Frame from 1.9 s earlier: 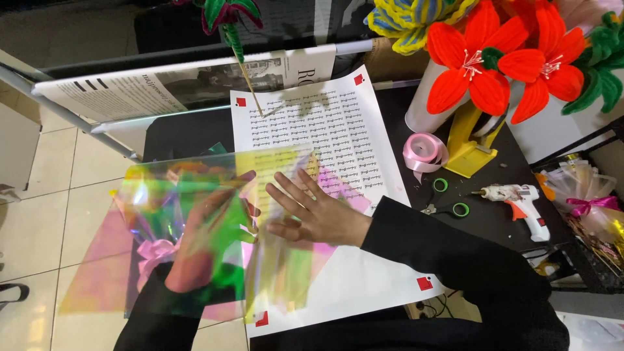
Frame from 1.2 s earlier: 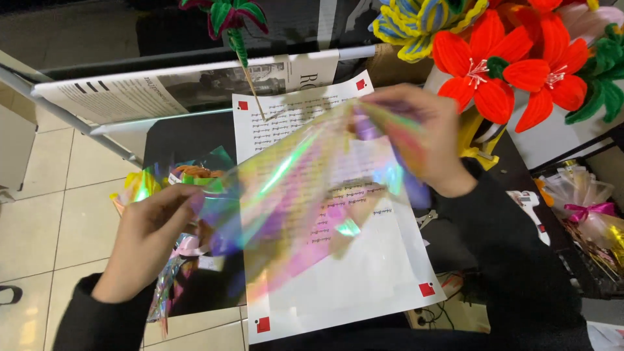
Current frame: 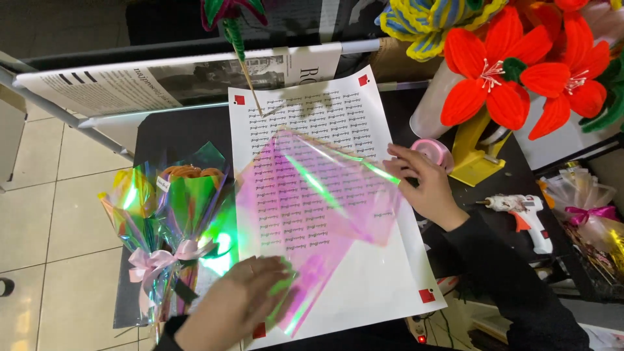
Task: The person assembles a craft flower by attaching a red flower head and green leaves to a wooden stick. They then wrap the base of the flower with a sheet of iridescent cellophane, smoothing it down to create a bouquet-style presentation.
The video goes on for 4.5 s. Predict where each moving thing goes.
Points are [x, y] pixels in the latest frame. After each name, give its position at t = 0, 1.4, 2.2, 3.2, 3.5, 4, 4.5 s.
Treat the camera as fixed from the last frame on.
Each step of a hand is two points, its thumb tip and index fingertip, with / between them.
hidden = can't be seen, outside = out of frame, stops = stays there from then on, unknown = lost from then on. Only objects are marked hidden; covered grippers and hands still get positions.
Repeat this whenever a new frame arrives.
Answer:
iridescent cellophane sheet: [302, 224] [328, 186] [369, 176] [337, 255] [340, 239] [329, 254] [335, 241]
left hand: [287, 292]/[290, 271] [294, 320]/[307, 289] [334, 335]/[350, 323] [314, 327]/[312, 323] [294, 321]/[282, 297] [180, 223]/[265, 197] [261, 228]/[259, 210]
right hand: [388, 174]/[387, 150] [436, 163]/[446, 165] [563, 167]/[564, 179] [336, 343]/[344, 333] [363, 306]/[349, 299] [419, 211]/[425, 193] [410, 188]/[419, 176]

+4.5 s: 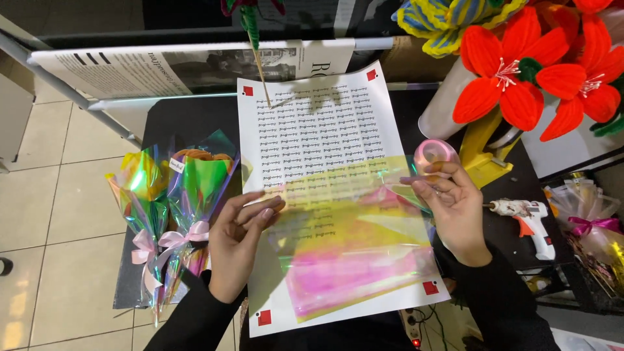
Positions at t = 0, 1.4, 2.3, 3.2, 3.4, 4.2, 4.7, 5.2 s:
iridescent cellophane sheet: [339, 234] [331, 258] [332, 257] [330, 254] stops
left hand: [267, 216]/[266, 198] [244, 228]/[250, 221] [320, 277]/[329, 246] [309, 280]/[320, 249] stops
right hand: [417, 186]/[427, 174] [391, 216]/[385, 197] [383, 215]/[377, 204] [380, 204]/[381, 211] [391, 199]/[390, 205] [386, 199]/[388, 205] [388, 207]/[387, 204] [388, 195]/[395, 204]

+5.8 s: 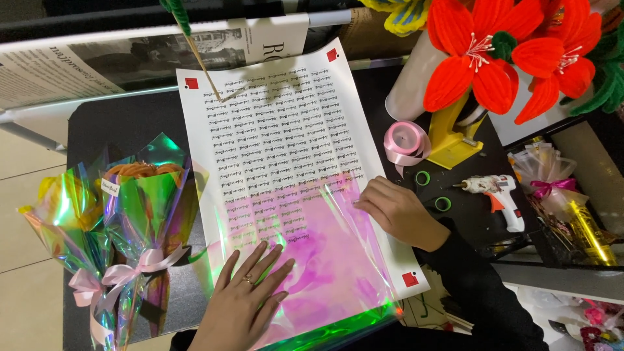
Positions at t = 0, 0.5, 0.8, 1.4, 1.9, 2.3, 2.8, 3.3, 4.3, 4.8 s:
right hand: [358, 204]/[362, 205] [342, 206]/[345, 206] [353, 206]/[354, 211] [344, 208]/[347, 208] [356, 207]/[355, 208] [345, 209]/[350, 210] [354, 198]/[355, 201] [365, 218]/[350, 212] [363, 226]/[354, 209] [362, 226]/[354, 214]

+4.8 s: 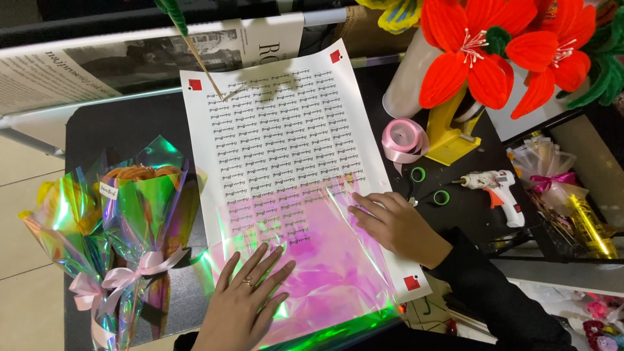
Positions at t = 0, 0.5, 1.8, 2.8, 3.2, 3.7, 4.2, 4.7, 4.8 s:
right hand: [361, 225]/[352, 213] [372, 218]/[348, 205] [368, 218]/[352, 209] [380, 220]/[356, 201] [381, 220]/[361, 214] [383, 220]/[355, 204] [382, 219]/[359, 203] [358, 235]/[347, 203] [358, 227]/[373, 180]

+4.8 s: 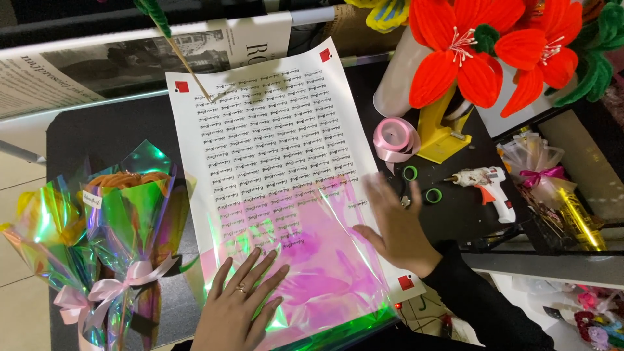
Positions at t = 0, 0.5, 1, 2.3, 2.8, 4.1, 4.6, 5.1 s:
right hand: [352, 228]/[366, 181] [350, 234]/[352, 192] [349, 240]/[375, 183] [350, 193]/[347, 188] [366, 184]/[363, 187] [363, 185]/[366, 188] [340, 216]/[352, 192] [343, 225]/[357, 178]

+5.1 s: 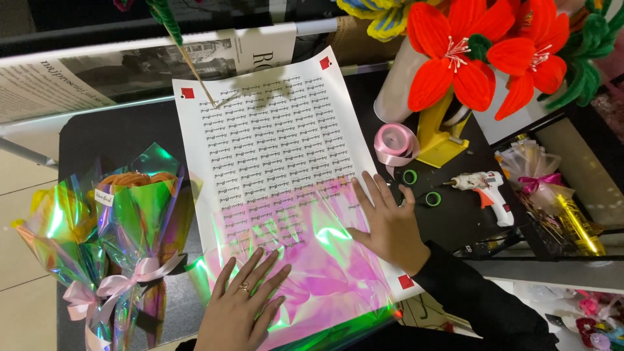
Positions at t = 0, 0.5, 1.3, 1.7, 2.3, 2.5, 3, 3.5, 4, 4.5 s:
right hand: [345, 226]/[358, 179] [341, 220]/[351, 188] [345, 223]/[354, 191] [346, 225]/[357, 197] [352, 222]/[360, 207] [354, 221]/[359, 208] [354, 217]/[352, 202] [347, 225]/[345, 206] [343, 229]/[348, 188] [351, 224]/[343, 202]

